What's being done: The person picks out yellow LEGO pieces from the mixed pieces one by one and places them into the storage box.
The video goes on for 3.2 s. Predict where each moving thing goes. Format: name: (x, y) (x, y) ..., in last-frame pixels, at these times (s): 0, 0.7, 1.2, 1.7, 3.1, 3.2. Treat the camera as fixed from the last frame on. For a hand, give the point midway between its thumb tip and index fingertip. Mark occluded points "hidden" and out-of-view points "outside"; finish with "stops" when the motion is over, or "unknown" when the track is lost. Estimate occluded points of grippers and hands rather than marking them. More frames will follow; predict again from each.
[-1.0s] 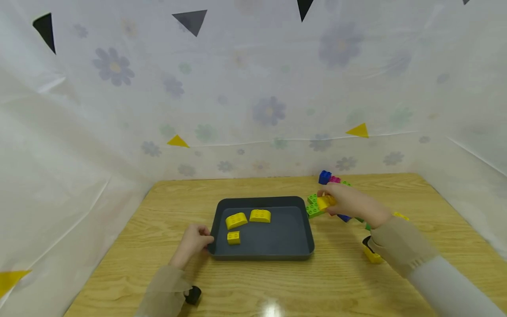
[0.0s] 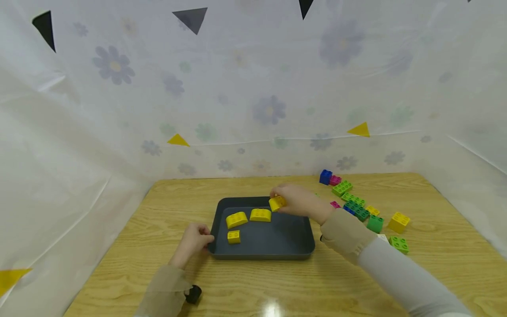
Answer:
yellow curved LEGO brick: hidden (254, 214) (250, 224) (249, 227) stops

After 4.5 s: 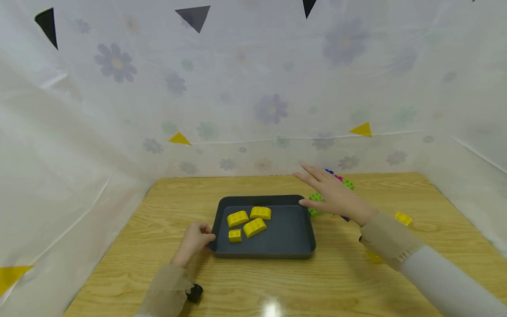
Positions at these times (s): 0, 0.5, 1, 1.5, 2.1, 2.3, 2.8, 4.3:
yellow curved LEGO brick: (373, 257) (373, 257) (373, 257) (373, 257) (373, 252) (371, 252) (365, 241) (309, 200)

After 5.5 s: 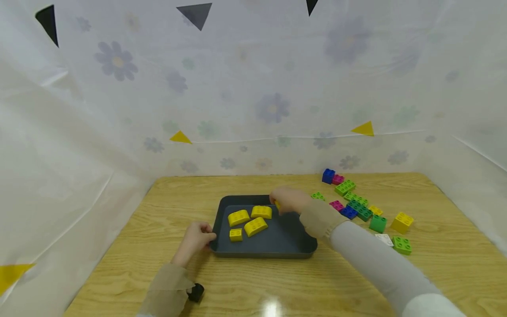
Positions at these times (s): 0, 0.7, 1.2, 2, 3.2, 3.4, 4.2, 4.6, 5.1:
right hand: (278, 211) (277, 215) (278, 215) (276, 210) (350, 175) (365, 180) (396, 220) (398, 223) (399, 223)

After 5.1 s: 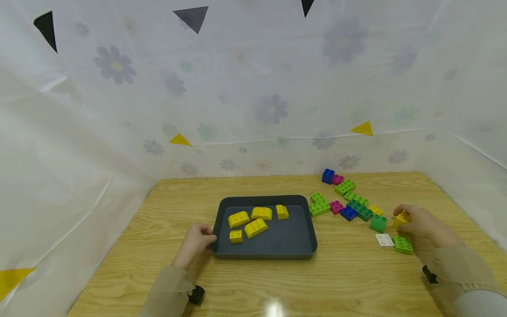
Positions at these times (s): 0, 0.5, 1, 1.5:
tall yellow square LEGO brick: (401, 220) (399, 211) (382, 191) (349, 182)
right hand: (400, 222) (399, 212) (379, 194) (348, 186)

